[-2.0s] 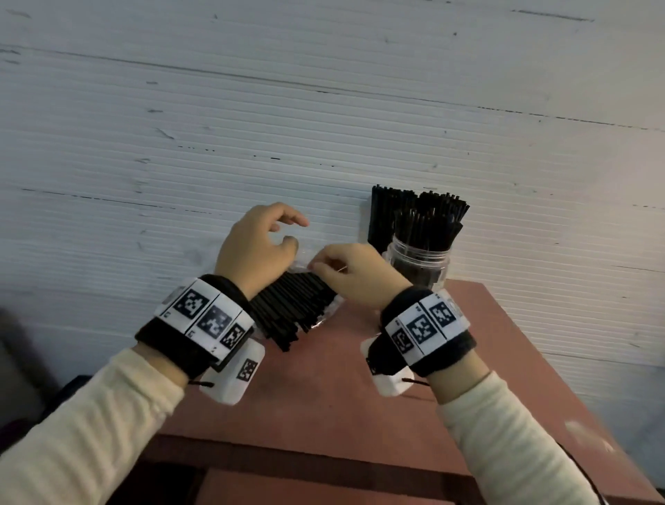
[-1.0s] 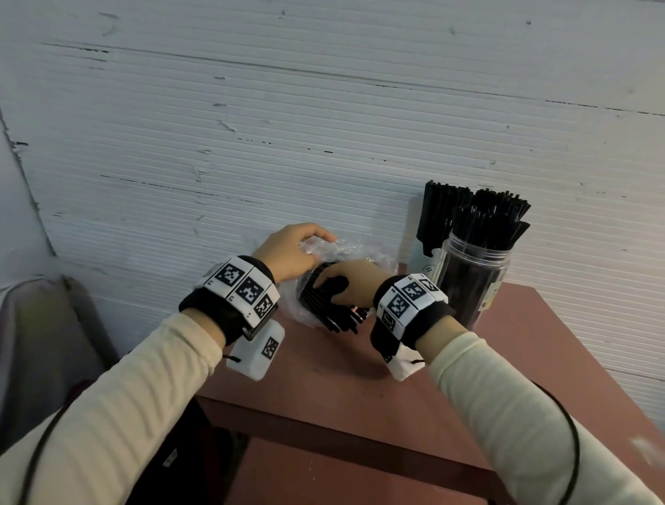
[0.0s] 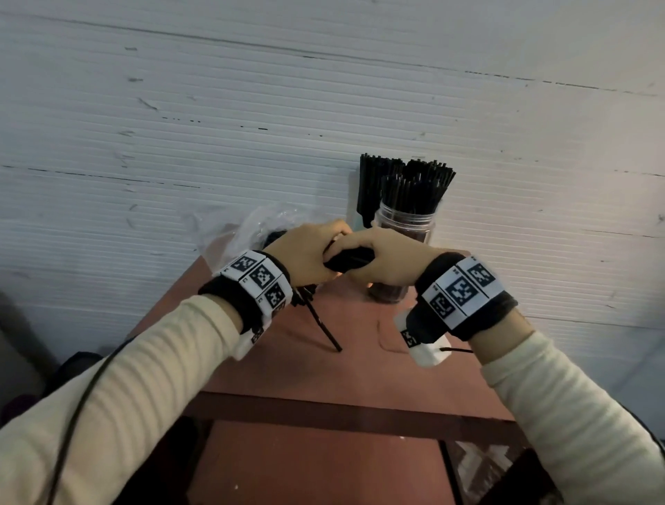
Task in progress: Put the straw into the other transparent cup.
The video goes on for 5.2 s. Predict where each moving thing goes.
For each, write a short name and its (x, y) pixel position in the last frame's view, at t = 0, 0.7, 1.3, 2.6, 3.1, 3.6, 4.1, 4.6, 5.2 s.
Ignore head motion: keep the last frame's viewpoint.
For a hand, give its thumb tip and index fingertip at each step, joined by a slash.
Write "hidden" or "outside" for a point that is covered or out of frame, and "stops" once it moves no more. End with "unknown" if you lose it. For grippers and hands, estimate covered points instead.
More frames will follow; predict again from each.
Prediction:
bundle of black straws: (348, 258) (313, 228) (311, 228) (365, 243) (425, 211) (479, 112) (423, 175) (407, 202) (406, 206)
single black straw: (321, 324) (345, 323) (332, 241) hidden hidden hidden hidden hidden hidden
left hand: (339, 268)/(348, 244) (323, 239)/(315, 241) (323, 242)/(318, 249) (404, 252)/(386, 273) (444, 265)/(427, 246) (422, 246)/(384, 183) (417, 246)/(401, 194) (418, 245)/(398, 197) (420, 245)/(393, 197)
right hand: (351, 276)/(323, 262) (331, 320)/(338, 313) (346, 235)/(357, 238) (372, 206)/(405, 145) (398, 205)/(408, 208) (453, 106)/(463, 109) (403, 177)/(403, 175) (396, 168)/(391, 162) (400, 172)/(394, 165)

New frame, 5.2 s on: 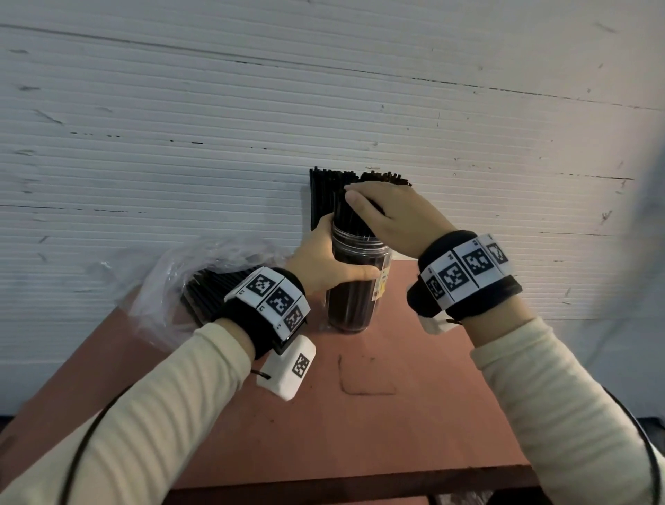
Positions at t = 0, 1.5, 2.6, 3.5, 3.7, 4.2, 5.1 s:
bundle of black straws: hidden (233, 291) (266, 279) (329, 302) (330, 299) (329, 286) (427, 136)
clear plastic bag: (192, 283) (214, 282) (207, 294) (199, 286) stops
left hand: (378, 270)/(346, 216) (188, 270)/(212, 246) (226, 277)/(233, 225) (375, 322)/(359, 306) (377, 325)/(363, 323) (379, 306)/(360, 327) (378, 269)/(330, 195)
right hand: (350, 191)/(344, 182) (227, 302)/(227, 278) (284, 298)/(264, 297) (310, 253)/(299, 243) (313, 259)/(303, 244) (314, 277)/(332, 220) (405, 115)/(414, 116)

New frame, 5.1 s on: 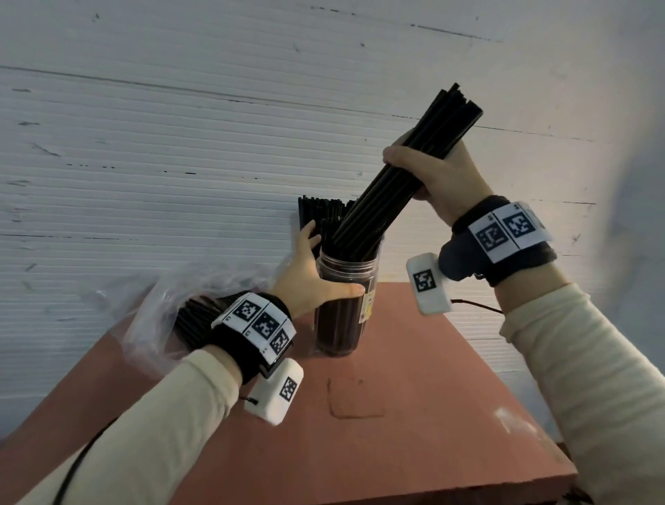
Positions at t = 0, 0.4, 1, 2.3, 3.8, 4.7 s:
bundle of black straws: (403, 172) (372, 193) (349, 235) hidden hidden hidden
clear plastic bag: (187, 310) (187, 310) (187, 310) (212, 312) (209, 304) (203, 313)
left hand: (364, 292)/(318, 222) (358, 289)/(339, 239) (366, 289)/(336, 236) (187, 308)/(216, 284) (163, 295)/(200, 262) (168, 295)/(205, 264)
right hand: (383, 153)/(391, 154) (353, 180)/(355, 180) (333, 192)/(331, 164) (215, 338)/(215, 321) (223, 340)/(217, 308) (231, 333)/(210, 326)

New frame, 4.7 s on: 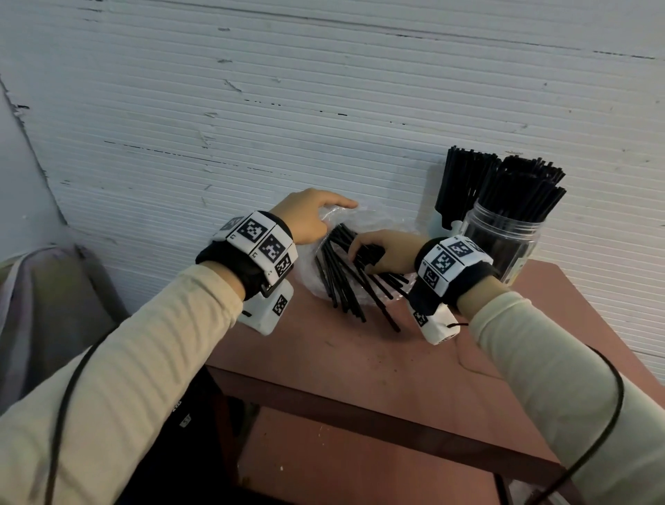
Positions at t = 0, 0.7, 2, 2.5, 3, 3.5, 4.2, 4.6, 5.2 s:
bundle of black straws: (369, 255) (394, 254) (500, 279) (497, 280) (528, 263) (655, 107) (612, 104) (617, 101) (589, 151)
clear plastic bag: (351, 245) (352, 244) (377, 234) stops
left hand: (324, 223)/(358, 200) (331, 225)/(359, 199) (543, 290)/(527, 298) (541, 308)/(514, 322) (584, 307)/(536, 311) (558, 242)/(489, 160) (535, 237)/(528, 208) (545, 222)/(523, 203) (528, 223)/(523, 207)
right hand: (368, 269)/(349, 259) (384, 273)/(369, 258) (501, 216)/(487, 218) (501, 238)/(498, 224) (504, 257)/(508, 255) (657, 70)/(658, 88) (610, 71)/(612, 88) (616, 66)/(620, 86) (574, 120)/(585, 136)

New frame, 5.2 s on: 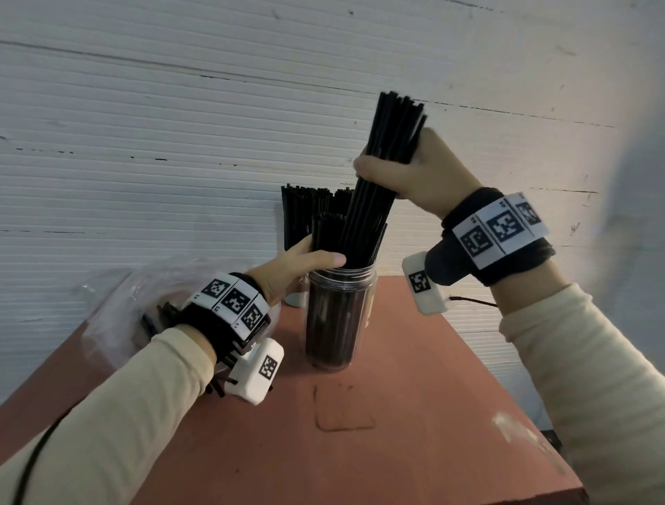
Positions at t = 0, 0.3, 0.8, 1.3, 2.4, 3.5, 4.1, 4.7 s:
bundle of black straws: (377, 187) (355, 222) (354, 225) (349, 242) hidden hidden hidden hidden
bundle of black straws: (166, 321) (166, 321) (166, 321) (166, 321) (166, 321) (169, 363) (193, 333) (249, 330)
clear plastic bag: (154, 307) (154, 307) (154, 307) (154, 307) (154, 307) (167, 327) (177, 338) (153, 334)
left hand: (345, 262)/(349, 241) (350, 285)/(347, 246) (355, 288)/(326, 239) (358, 292)/(325, 238) (173, 273)/(194, 245) (133, 321)/(161, 282) (140, 318)/(173, 282) (255, 352)/(265, 310)
right hand: (355, 161)/(373, 174) (323, 219)/(337, 202) (359, 176)/(380, 110) (346, 200)/(347, 151) (228, 345)/(232, 325) (178, 391)/(156, 355) (208, 353)/(186, 345) (257, 357)/(225, 355)

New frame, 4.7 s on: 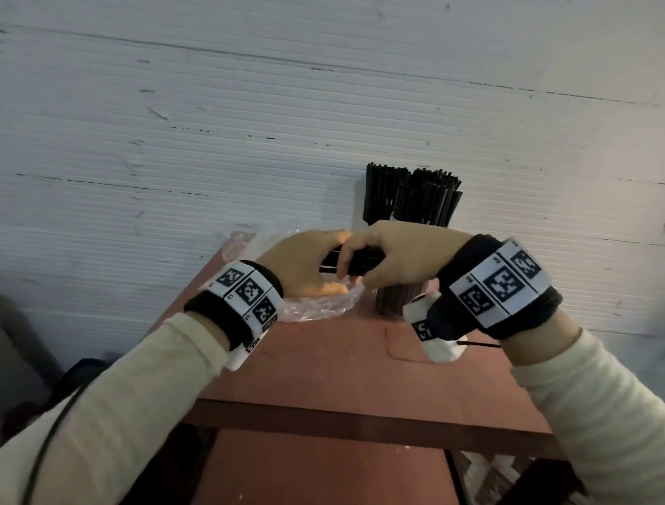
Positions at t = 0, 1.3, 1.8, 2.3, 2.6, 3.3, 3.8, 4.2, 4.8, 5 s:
bundle of black straws: (355, 260) (424, 259) (515, 154) (511, 125) (498, 128) (494, 147) (462, 156) (451, 177) (448, 194) (441, 210)
left hand: (349, 286)/(358, 256) (446, 276)/(416, 299) (452, 248)/(400, 193) (447, 216)/(416, 181) (446, 226)/(430, 210) (436, 219)/(426, 210) (426, 229)/(424, 211) (432, 236)/(416, 209) (430, 255)/(398, 208) (420, 254)/(397, 210)
right hand: (358, 282)/(336, 277) (405, 240)/(413, 187) (468, 140)/(471, 162) (481, 103)/(483, 130) (468, 111)/(471, 134) (469, 128)/(473, 150) (428, 141)/(439, 163) (416, 173)/(424, 173) (444, 142)/(437, 118) (428, 183)/(422, 169)

